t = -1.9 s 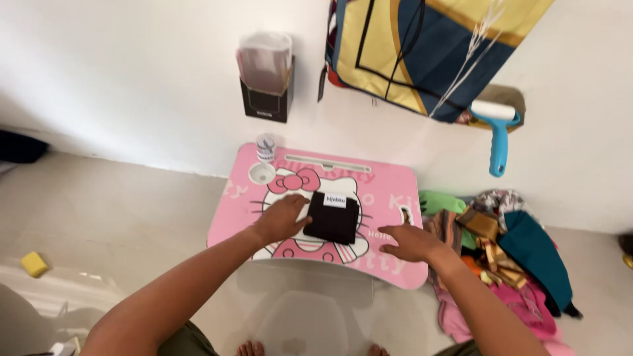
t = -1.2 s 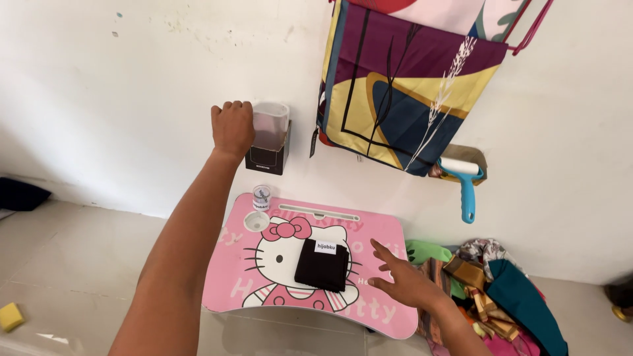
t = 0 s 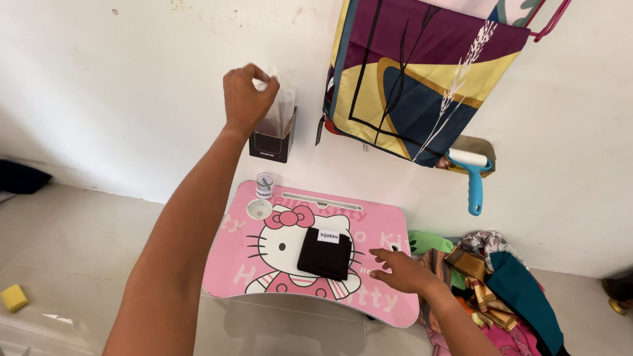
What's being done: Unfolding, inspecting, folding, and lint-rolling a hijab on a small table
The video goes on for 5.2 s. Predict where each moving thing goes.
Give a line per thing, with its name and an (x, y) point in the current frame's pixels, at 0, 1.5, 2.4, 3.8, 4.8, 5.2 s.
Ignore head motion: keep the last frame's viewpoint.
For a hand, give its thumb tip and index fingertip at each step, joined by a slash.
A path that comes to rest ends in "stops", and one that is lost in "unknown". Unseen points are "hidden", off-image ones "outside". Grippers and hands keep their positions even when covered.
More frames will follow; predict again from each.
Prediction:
folded black hijab with white label: (325, 253) (325, 253) (325, 253) (331, 254) (330, 242) (334, 232)
clear plastic bag: (271, 99) (339, 211) (282, 240) (269, 242) (269, 242) hidden
left hand: (272, 79)/(266, 84) (327, 228)/(323, 226) (274, 238)/(248, 226) (321, 260)/(317, 241) (331, 233)/(326, 223) (333, 225)/(327, 215)
right hand: (372, 272)/(370, 252) (351, 210)/(347, 205) (332, 237)/(332, 230) (332, 247)/(334, 239) (332, 241)/(353, 214) (338, 229)/(345, 222)

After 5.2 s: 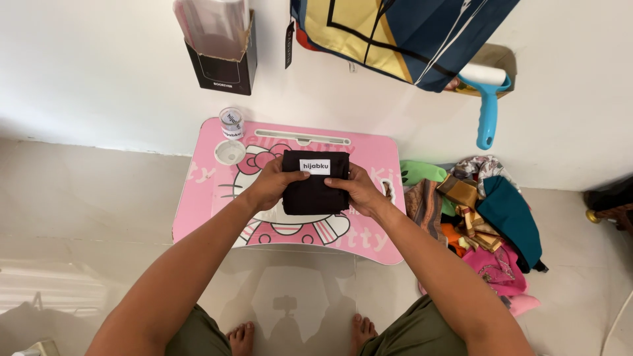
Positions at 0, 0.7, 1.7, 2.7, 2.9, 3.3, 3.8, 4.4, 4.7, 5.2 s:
folded black hijab with white label: (315, 182) (326, 182) (329, 185) (334, 188) (333, 189) (329, 185) (295, 200) (337, 212) (351, 205) (366, 197)
clear plastic bag: hidden hidden hidden hidden hidden hidden hidden (227, 211) (218, 199) (215, 185)
left hand: (315, 175)/(307, 162) (315, 182)/(310, 163) (315, 185)/(316, 168) (318, 176)/(318, 188) (316, 180)/(315, 189) (321, 177)/(319, 188) (297, 181)/(298, 199) (221, 201)/(186, 191) (188, 182)/(184, 185) (185, 195)/(179, 195)
right hand: (321, 179)/(329, 169) (338, 184)/(344, 171) (340, 184)/(337, 167) (353, 191)/(348, 182) (360, 189)/(347, 180) (317, 217)/(302, 169) (316, 214)/(274, 215) (337, 208)/(315, 183) (347, 206)/(327, 186) (365, 191)/(349, 172)

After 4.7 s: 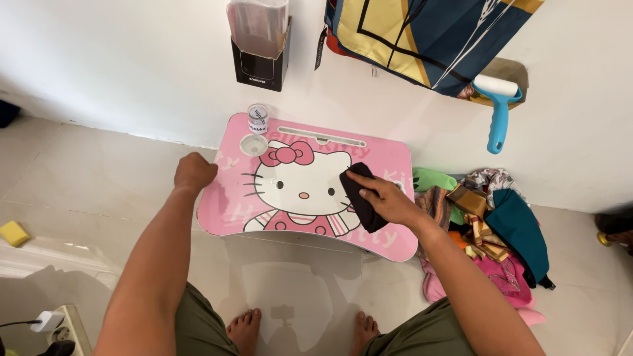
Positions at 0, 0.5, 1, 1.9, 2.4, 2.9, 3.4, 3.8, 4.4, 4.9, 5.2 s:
folded black hijab with white label: (364, 197) (378, 191) (370, 173) (354, 175) (353, 178) (346, 167) (354, 149) (339, 143) (336, 143) (335, 146) (329, 150)
clear plastic bag: (237, 188) (236, 174) (306, 100) (299, 97) (325, 113) (321, 114) (340, 120) (339, 134) (341, 148) (346, 157) (343, 164)
left hand: (211, 169)/(208, 172) (208, 180)/(203, 180) (305, 111)/(288, 92) (322, 131)/(319, 127) (354, 167)/(349, 151) (336, 139)/(338, 140) (324, 134)/(332, 131) (336, 139)/(362, 148) (307, 132)/(348, 133) (307, 132)/(346, 135) (290, 121)/(339, 128)
right hand: (360, 197)/(343, 177) (378, 185)/(365, 166) (369, 168)/(361, 151) (357, 166)/(349, 148) (355, 171)/(372, 154) (343, 186)/(367, 156) (358, 170)/(375, 144) (345, 165)/(357, 137) (341, 167)/(357, 141) (333, 164)/(350, 149) (336, 184)/(336, 146)

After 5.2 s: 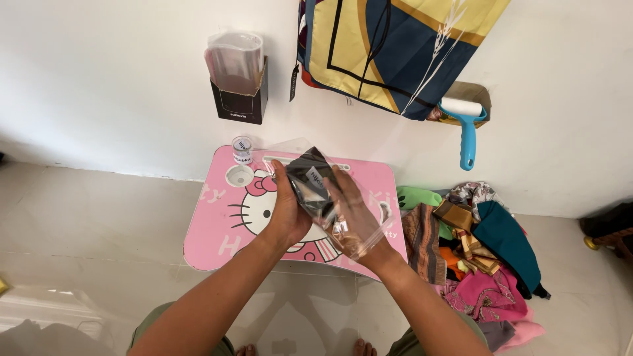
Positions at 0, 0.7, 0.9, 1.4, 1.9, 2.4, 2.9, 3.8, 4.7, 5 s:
clear plastic bag: (328, 194) (324, 191) (324, 191) (324, 192) (318, 188) (326, 190) (333, 192) (334, 207) stops
left hand: (273, 157)/(322, 159) (277, 155)/(313, 163) (281, 153)/(315, 161) (282, 154)/(313, 161) (271, 153)/(308, 156) (282, 150)/(316, 154) (301, 154)/(335, 159) (285, 155)/(322, 159) (289, 154)/(320, 156) (285, 152)/(315, 153)
right hand: (323, 214)/(320, 178) (313, 232)/(320, 184) (310, 228)/(320, 182) (324, 209)/(303, 190) (331, 224)/(302, 205) (330, 225)/(312, 186) (333, 206)/(308, 186) (290, 219)/(310, 183) (333, 207)/(300, 205) (341, 214)/(300, 207)

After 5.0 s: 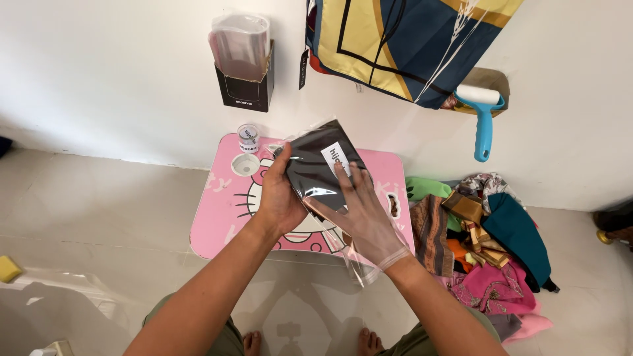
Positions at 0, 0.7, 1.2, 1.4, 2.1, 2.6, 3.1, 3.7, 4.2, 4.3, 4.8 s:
folded black hijab with white label: (324, 165) (327, 165) (319, 163) (320, 159) (293, 149) (311, 150) (344, 209) (334, 191) (333, 191) (332, 193) (341, 198)
clear plastic bag: (340, 196) (342, 192) (339, 188) (340, 185) (317, 155) (332, 159) (362, 181) (341, 158) (343, 158) (346, 166) (357, 168)
left hand: (290, 142)/(321, 142) (288, 143)/(322, 143) (277, 143)/(313, 140) (276, 142)/(309, 140) (274, 156)/(290, 139) (308, 170)/(305, 147) (313, 190)/(328, 176) (313, 159)/(318, 166) (312, 156)/(321, 150) (313, 158)/(321, 151) (326, 163)/(335, 161)
right hand: (347, 205)/(305, 198) (342, 195)/(324, 175) (333, 202)/(311, 194) (337, 196)/(312, 189) (350, 201)/(320, 188) (347, 177)/(343, 171) (375, 200)/(367, 179) (376, 172)/(375, 164) (378, 170)/(378, 163) (387, 167)/(387, 167) (418, 155)/(411, 159)

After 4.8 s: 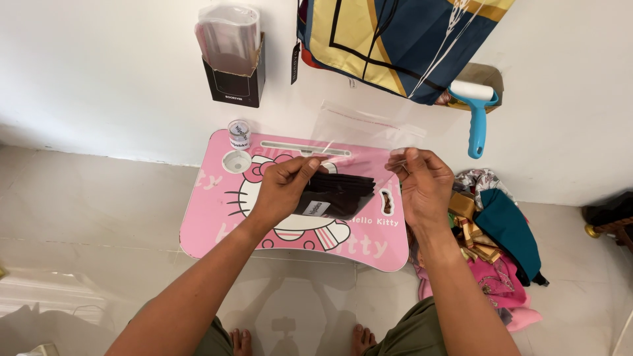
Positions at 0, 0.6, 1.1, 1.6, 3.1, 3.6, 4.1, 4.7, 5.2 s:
folded black hijab with white label: (333, 195) (331, 192) (328, 191) (325, 175) (312, 214) (311, 214) (309, 215) (316, 206) (317, 182)
clear plastic bag: (350, 164) (339, 159) (337, 159) (333, 152) (312, 218) (312, 219) (312, 218) (314, 210) (315, 188)
left hand: (318, 160)/(327, 157) (307, 155)/(311, 152) (307, 155)/(308, 156) (307, 155)/(306, 152) (283, 228)/(283, 231) (286, 227)/(282, 226) (286, 230)/(284, 228) (300, 209)/(294, 207) (291, 193)/(291, 179)
right hand: (411, 151)/(405, 155) (379, 162)/(376, 162) (372, 167)/(371, 167) (361, 162)/(362, 162) (339, 231)/(337, 233) (339, 231)/(337, 227) (334, 219)/(343, 205) (332, 210)/(334, 206) (331, 194)/(339, 182)

